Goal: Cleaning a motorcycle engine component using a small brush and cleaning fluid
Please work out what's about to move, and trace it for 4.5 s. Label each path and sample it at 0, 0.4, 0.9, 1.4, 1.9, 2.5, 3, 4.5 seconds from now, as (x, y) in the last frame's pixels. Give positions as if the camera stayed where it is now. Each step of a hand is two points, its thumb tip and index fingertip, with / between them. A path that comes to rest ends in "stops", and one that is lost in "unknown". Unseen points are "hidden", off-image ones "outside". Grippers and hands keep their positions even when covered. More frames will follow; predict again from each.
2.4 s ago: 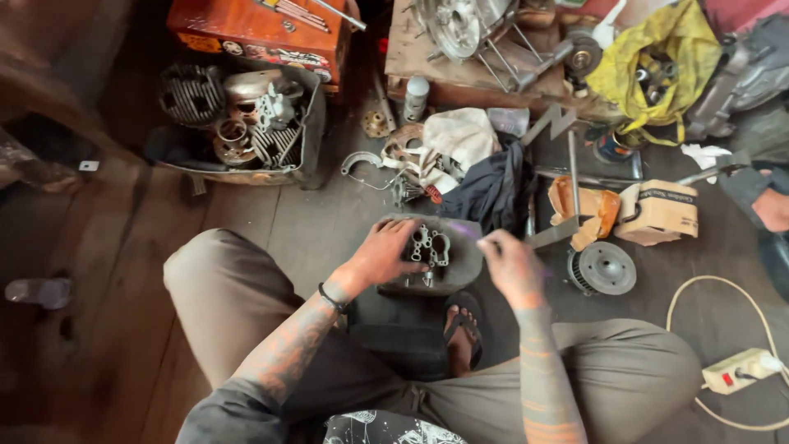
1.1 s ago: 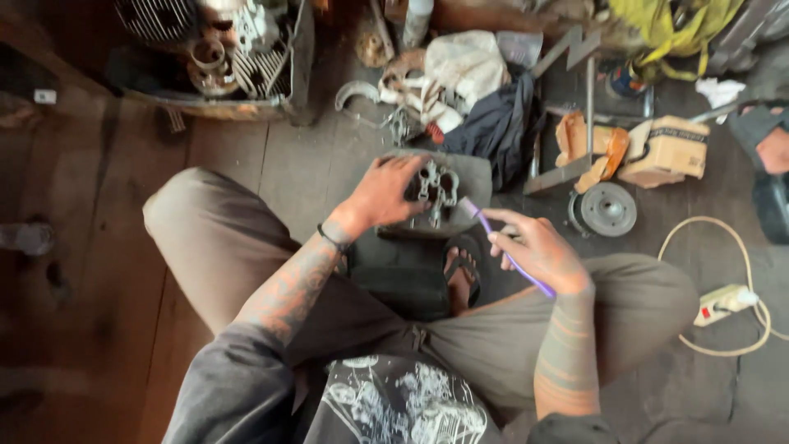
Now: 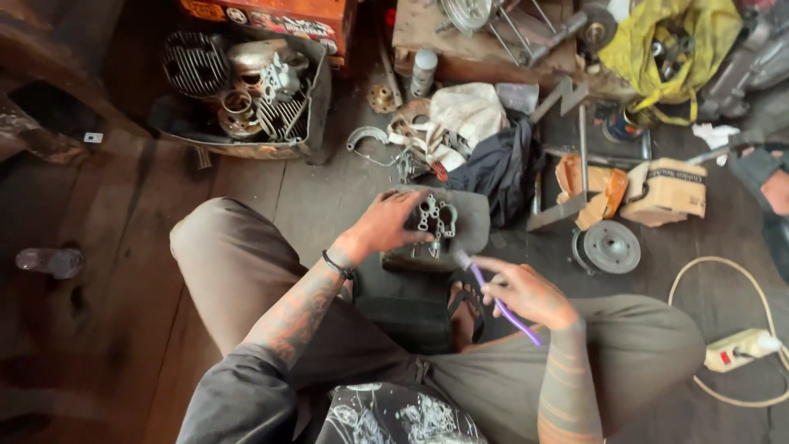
purple toothbrush: (497, 298) (463, 277) (470, 275) (480, 273) (495, 294) (505, 249) (496, 235) (523, 222)
right hand: (489, 290)/(472, 261) (450, 264)/(444, 230) (463, 268)/(453, 234) (468, 271)/(456, 237) (481, 284)/(464, 264) (508, 255)/(496, 232) (476, 235)/(471, 234) (502, 219)/(498, 220)

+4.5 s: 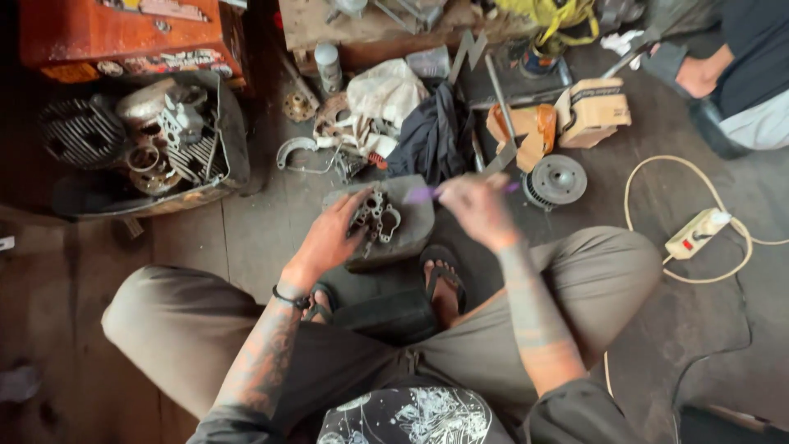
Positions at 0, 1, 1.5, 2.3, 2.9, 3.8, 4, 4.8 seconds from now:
purple toothbrush: (461, 191) (473, 187) (444, 213) (478, 190) (481, 195) (451, 216) (494, 183) (456, 205)
right hand: (440, 195)/(437, 196) (451, 190)/(449, 192) (432, 218)/(428, 217) (461, 189)/(458, 189) (465, 197)/(463, 195) (442, 217)/(439, 217) (481, 183)/(477, 182) (442, 211)/(439, 214)

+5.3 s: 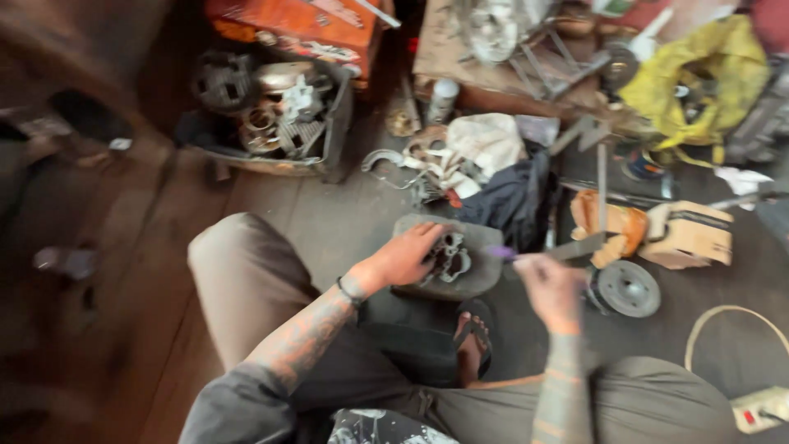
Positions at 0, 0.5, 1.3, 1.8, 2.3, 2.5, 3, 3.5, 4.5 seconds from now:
purple toothbrush: (533, 263) (538, 264) (517, 265) (537, 254) (512, 259) (518, 257) (518, 254) (529, 250) (558, 252)
right hand: (521, 264)/(519, 266) (523, 261)/(521, 262) (501, 265)/(499, 262) (525, 252)/(521, 251) (496, 261)/(495, 261) (500, 261)/(500, 262) (502, 256)/(502, 258) (515, 248)/(514, 252) (545, 249)/(554, 238)

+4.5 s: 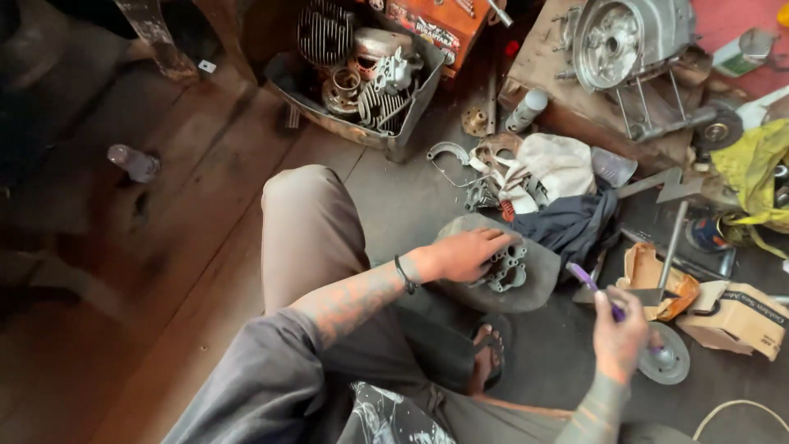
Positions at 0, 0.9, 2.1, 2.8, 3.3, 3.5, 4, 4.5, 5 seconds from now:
purple toothbrush: (611, 306) (559, 302) (598, 285) (689, 364) (654, 339) (652, 363) (593, 288) (559, 276) (602, 293)
small metal carburetor body: (504, 265) (499, 267) (505, 271) (528, 275) (528, 275) (528, 275) (528, 254) (518, 265) (518, 268)
left hand: (485, 267)/(515, 239) (481, 269)/(507, 240) (474, 278)/(507, 245) (482, 233)/(502, 158) (493, 233)/(471, 170) (492, 242)/(466, 181) (517, 291)/(527, 224) (507, 300)/(523, 244) (498, 296)/(518, 243)
right hand: (599, 298)/(612, 291) (537, 300)/(544, 302) (590, 280)/(586, 284) (713, 368)/(687, 354) (650, 338)/(639, 329) (663, 368)/(631, 350) (582, 289)/(580, 275) (533, 267)/(535, 257) (567, 277)/(568, 272)

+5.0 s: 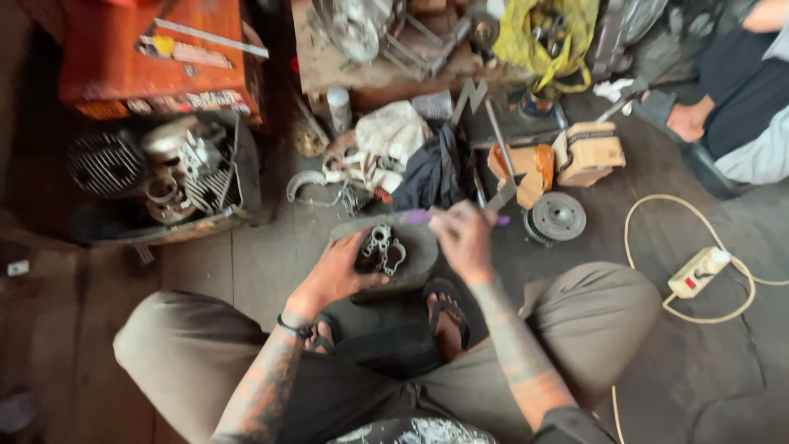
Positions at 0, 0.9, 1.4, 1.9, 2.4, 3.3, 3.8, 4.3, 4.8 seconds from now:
purple toothbrush: (457, 218) (448, 215) (441, 229) (462, 214) (435, 237) (446, 229) (459, 218) (441, 235) (483, 204)
right hand: (426, 226)/(424, 221) (426, 217)/(426, 218) (409, 236)/(411, 237) (437, 217)/(436, 211) (407, 244)/(406, 237) (418, 235)/(418, 233) (431, 218)/(433, 212) (411, 240)/(409, 232) (468, 198)/(468, 197)

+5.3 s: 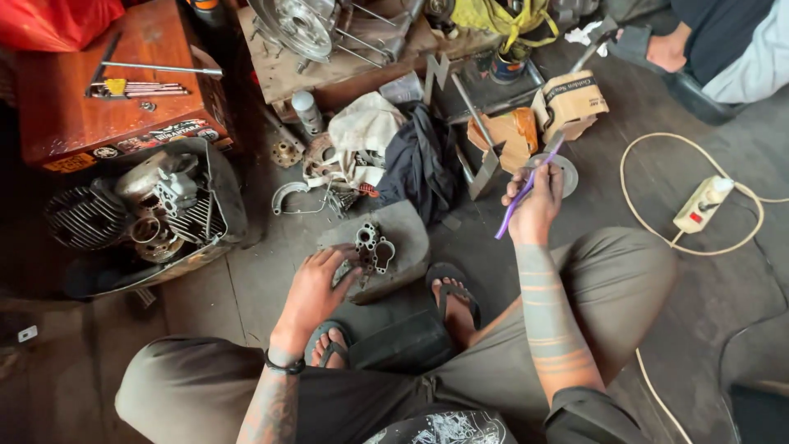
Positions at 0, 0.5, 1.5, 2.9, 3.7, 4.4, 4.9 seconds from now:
purple toothbrush: (528, 186) (529, 193) (544, 203) (430, 245) (452, 222) (465, 214) (433, 249)
left hand: (363, 274)/(362, 256) (360, 265)/(360, 260) (345, 260)/(347, 251) (356, 275)/(351, 254) (359, 275)/(350, 262) stops
right hand: (548, 163)/(542, 162) (548, 167)/(539, 165) (563, 181)/(557, 178) (404, 251)/(406, 250) (424, 229)/(425, 225) (435, 223)/(438, 221) (406, 261)/(415, 262)

